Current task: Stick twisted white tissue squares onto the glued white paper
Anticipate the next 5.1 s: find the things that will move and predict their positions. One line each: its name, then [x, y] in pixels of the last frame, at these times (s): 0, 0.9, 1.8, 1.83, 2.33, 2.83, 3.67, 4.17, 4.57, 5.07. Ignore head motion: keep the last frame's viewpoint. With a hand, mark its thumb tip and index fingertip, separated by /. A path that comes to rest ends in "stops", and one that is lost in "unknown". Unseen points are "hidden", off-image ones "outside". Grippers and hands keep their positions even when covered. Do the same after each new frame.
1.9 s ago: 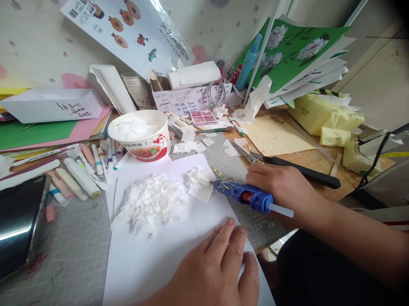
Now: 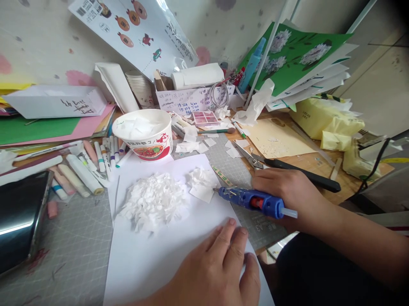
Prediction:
blue hot glue gun: [253, 200] [246, 195] [250, 190] [249, 190] [254, 198] [256, 196] [256, 190] [336, 139] [341, 142] [345, 145]
left hand: [244, 268]/[249, 252] [246, 269]/[250, 256] [246, 265]/[249, 254] [246, 264]/[249, 254] [247, 266]/[249, 255] [248, 267]/[250, 257] [252, 281]/[250, 256] [247, 285]/[251, 256] [247, 276]/[253, 264] outside/[250, 299]
right hand: [254, 202]/[264, 202] [255, 201]/[256, 199] [252, 194]/[254, 195] [251, 193]/[253, 194] [257, 202]/[261, 202] [254, 198]/[264, 200] [261, 197]/[269, 202] [289, 163]/[293, 157] unknown

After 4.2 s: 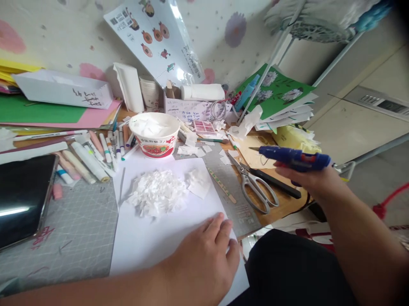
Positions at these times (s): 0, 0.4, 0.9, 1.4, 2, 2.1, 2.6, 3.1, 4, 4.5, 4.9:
wooden craft stick with green print: [221, 184] [221, 184] [221, 184] [224, 179] [228, 173] [227, 171] [235, 167] [240, 165] [221, 168] [218, 167] [215, 163]
white tissue square: hidden hidden hidden hidden hidden [182, 159] [183, 157] [185, 160] [192, 172] [198, 180] [197, 180]
left hand: [228, 264]/[233, 242] [229, 257]/[234, 248] [223, 290]/[230, 274] [188, 155]/[192, 150] [187, 162]/[188, 155] [182, 166]/[187, 155] [178, 161]/[180, 157] [178, 166]/[181, 161] [201, 180]/[200, 186] [199, 183]/[200, 185] [201, 188]/[199, 185]

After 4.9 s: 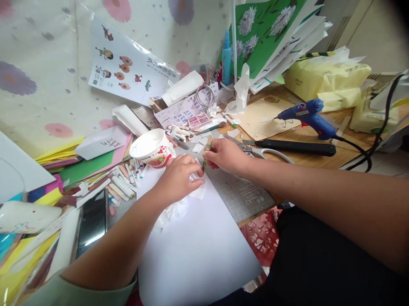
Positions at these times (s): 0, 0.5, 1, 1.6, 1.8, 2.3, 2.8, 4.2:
wooden craft stick with green print: [206, 153] [221, 148] [213, 153] [213, 151] [214, 150] [213, 151] [214, 151] [222, 142]
white tissue square: hidden hidden hidden [183, 161] [183, 161] [182, 156] [184, 164] [207, 177]
left hand: [202, 180]/[200, 179] [201, 180]/[204, 177] [193, 173]/[195, 175] [176, 164]/[185, 158] [175, 162]/[178, 162] [178, 155]/[177, 160] [179, 169]/[178, 166] [199, 170]/[202, 172]
right hand: [205, 156]/[210, 160] [218, 145]/[222, 149] [212, 149]/[213, 153] [209, 151]/[211, 157] [210, 151]/[212, 157] [209, 151]/[212, 156] [210, 151]/[212, 156] [220, 138]/[223, 143]

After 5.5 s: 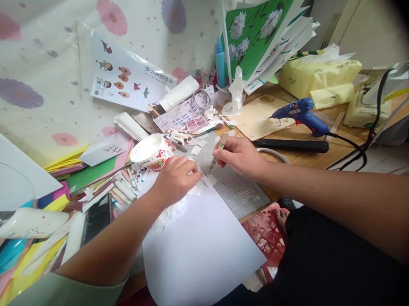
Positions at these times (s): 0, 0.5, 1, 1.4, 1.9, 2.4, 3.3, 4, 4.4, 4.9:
wooden craft stick with green print: [217, 155] [219, 154] [219, 152] [217, 153] [219, 151] [218, 152] [208, 158] [210, 149] [215, 149] [220, 143]
white tissue square: [210, 180] [209, 179] [207, 176] [208, 177] [209, 175] [209, 175] [195, 178] hidden hidden hidden
left hand: [195, 173]/[197, 180] [196, 177]/[196, 179] [196, 174]/[199, 173] [199, 172]/[204, 176] [198, 173]/[203, 177] [200, 173]/[200, 177] [193, 180]/[197, 178] [194, 176]/[194, 179] [181, 160]/[184, 160] [197, 153]/[196, 148]
right hand: [214, 153]/[217, 157] [216, 151]/[218, 156] [215, 151]/[216, 156] [214, 153]/[217, 158] [217, 149]/[218, 153] [215, 151]/[217, 155] [206, 157]/[207, 163] [209, 145]/[212, 150] [212, 147]/[214, 151] [216, 141]/[219, 146]

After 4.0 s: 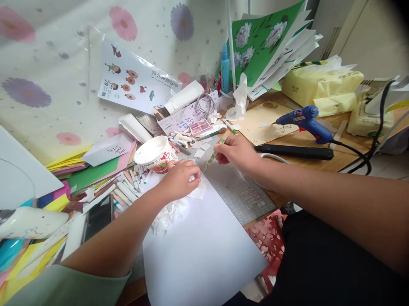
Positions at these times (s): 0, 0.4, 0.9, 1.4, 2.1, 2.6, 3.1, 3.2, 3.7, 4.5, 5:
wooden craft stick with green print: [215, 153] [220, 152] [225, 147] [229, 144] [217, 165] [213, 169] [220, 154] [221, 151] [224, 150] [226, 148] [228, 156]
white tissue square: hidden hidden [201, 151] [204, 165] [207, 185] [198, 179] hidden hidden hidden hidden hidden
white tissue square: hidden hidden hidden hidden hidden hidden hidden hidden [189, 165] [188, 162] [201, 187]
left hand: [197, 179]/[197, 182] [185, 162]/[188, 162] [201, 156]/[199, 151] [197, 166]/[199, 169] [196, 183]/[198, 189] [196, 180]/[199, 180] [185, 168]/[190, 170] [181, 167]/[185, 167] [189, 170]/[187, 165] [183, 163]/[185, 165] [200, 190]/[198, 192]
right hand: [214, 149]/[217, 154] [217, 151]/[219, 154] [222, 145]/[224, 150] [224, 142]/[228, 147] [215, 163]/[217, 168] [212, 168]/[214, 173] [217, 153]/[220, 159] [219, 148]/[222, 154] [221, 147]/[224, 152] [223, 147]/[225, 151] [224, 154]/[226, 159]

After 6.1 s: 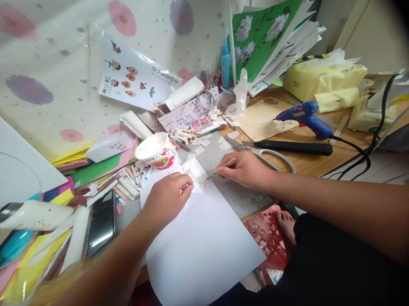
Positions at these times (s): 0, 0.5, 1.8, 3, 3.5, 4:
wooden craft stick with green print: [221, 167] [222, 163] [234, 155] [263, 125] [260, 127] [229, 154]
left hand: [189, 185]/[190, 189] [183, 189]/[186, 191] [190, 200]/[197, 201] [197, 148]/[195, 143] [200, 141]/[198, 138] [194, 182]/[197, 188]
right hand: [219, 171]/[220, 176] [221, 165]/[223, 169] [244, 158]/[233, 156] [248, 130]/[246, 130] [246, 129]/[243, 130] [225, 160]/[220, 163]

